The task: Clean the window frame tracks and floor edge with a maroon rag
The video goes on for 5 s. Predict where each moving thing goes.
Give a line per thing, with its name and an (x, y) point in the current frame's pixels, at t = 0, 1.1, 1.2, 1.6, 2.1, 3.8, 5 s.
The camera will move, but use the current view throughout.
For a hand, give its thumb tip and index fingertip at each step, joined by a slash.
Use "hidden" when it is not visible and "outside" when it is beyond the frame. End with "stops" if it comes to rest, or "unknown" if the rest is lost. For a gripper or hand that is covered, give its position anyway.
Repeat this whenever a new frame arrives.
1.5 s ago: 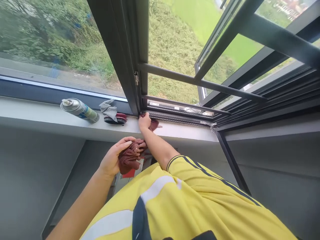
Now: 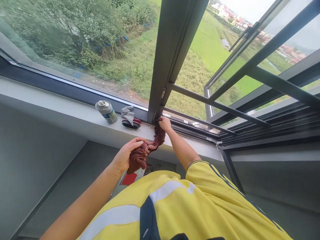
maroon rag: (142, 153) (160, 147) (165, 150) (180, 154) (185, 155) hidden (172, 148)
small gray cloth: (128, 114) (128, 114) (128, 114) (128, 114) (128, 114) (117, 193) (130, 172)
red and black scrub brush: (133, 123) (133, 123) (133, 123) (133, 123) (133, 123) (121, 195) (117, 188)
left hand: (143, 142)/(144, 140) (121, 145)/(123, 142) (134, 138)/(137, 136) (187, 154)/(186, 154) (183, 163)/(184, 155) (129, 196)/(119, 194) (114, 133)/(104, 130)
right hand: (158, 123)/(156, 121) (215, 146)/(204, 138) (215, 155)/(209, 151) (182, 157)/(182, 155) (189, 152)/(188, 149) unknown

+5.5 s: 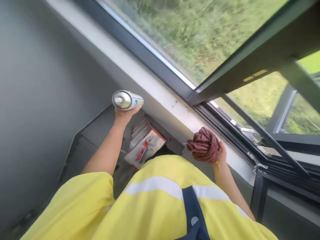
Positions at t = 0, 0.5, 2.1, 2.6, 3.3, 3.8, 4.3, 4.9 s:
maroon rag: (205, 146) (187, 135) (74, 17) (111, 14) (176, 99) (145, 68) (199, 131) (179, 101)
aerosol spray can: (141, 124) (129, 162) hidden hidden hidden hidden hidden hidden
right hand: (222, 141)/(208, 136) (199, 122)/(179, 125) unknown

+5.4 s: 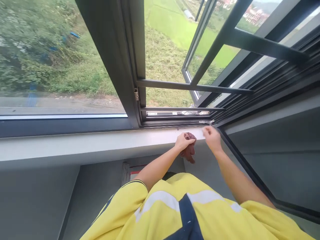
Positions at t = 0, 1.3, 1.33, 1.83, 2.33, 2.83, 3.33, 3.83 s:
maroon rag: (189, 147) (149, 139) (153, 138) (206, 143) (208, 150) (206, 141) (201, 141) (205, 150)
left hand: (194, 141)/(189, 138) (153, 141)/(150, 142) (157, 140)/(154, 141) (205, 140)/(203, 141) (204, 146)/(201, 147) (206, 143)/(205, 142) (198, 148)/(198, 147) (193, 149)/(193, 146)
right hand: (199, 131)/(198, 131) (154, 137)/(151, 132) (158, 136)/(156, 132) (218, 146)/(215, 143) (219, 148)/(212, 145) (208, 135)/(212, 131) (202, 134)/(203, 128) (228, 158)/(226, 154)

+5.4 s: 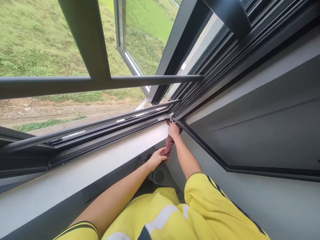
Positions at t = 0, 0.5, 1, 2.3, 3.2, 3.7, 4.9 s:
maroon rag: (170, 143) (167, 142) (165, 143) (148, 144) (141, 152) (131, 170) (152, 138)
left hand: (168, 158)/(168, 148) (166, 159)/(166, 148) (162, 160)/(163, 150) (136, 168)/(137, 165) (132, 178)/(134, 175) (124, 180)/(125, 174) (124, 199)/(123, 195)

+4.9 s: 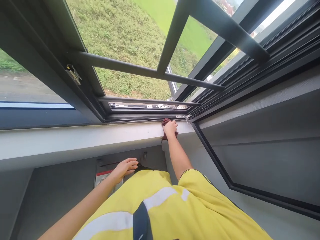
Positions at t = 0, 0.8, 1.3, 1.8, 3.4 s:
maroon rag: (167, 128) (156, 129) (36, 179) (72, 181) (105, 141)
left hand: (137, 160)/(136, 159) (112, 170)/(113, 169) (51, 188)/(72, 173) unknown
right hand: (165, 125)/(168, 123) (151, 131)/(154, 125) (49, 183)/(48, 164) (67, 188)/(59, 181) (112, 146)/(104, 134)

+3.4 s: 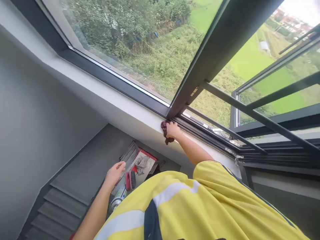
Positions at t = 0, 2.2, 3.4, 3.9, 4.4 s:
maroon rag: (166, 131) (223, 159) (229, 169) (201, 182) (160, 149)
right hand: (168, 137)/(168, 127) (219, 164)/(225, 159) (228, 175)/(238, 172) (200, 182)/(203, 177) (163, 155)/(162, 146)

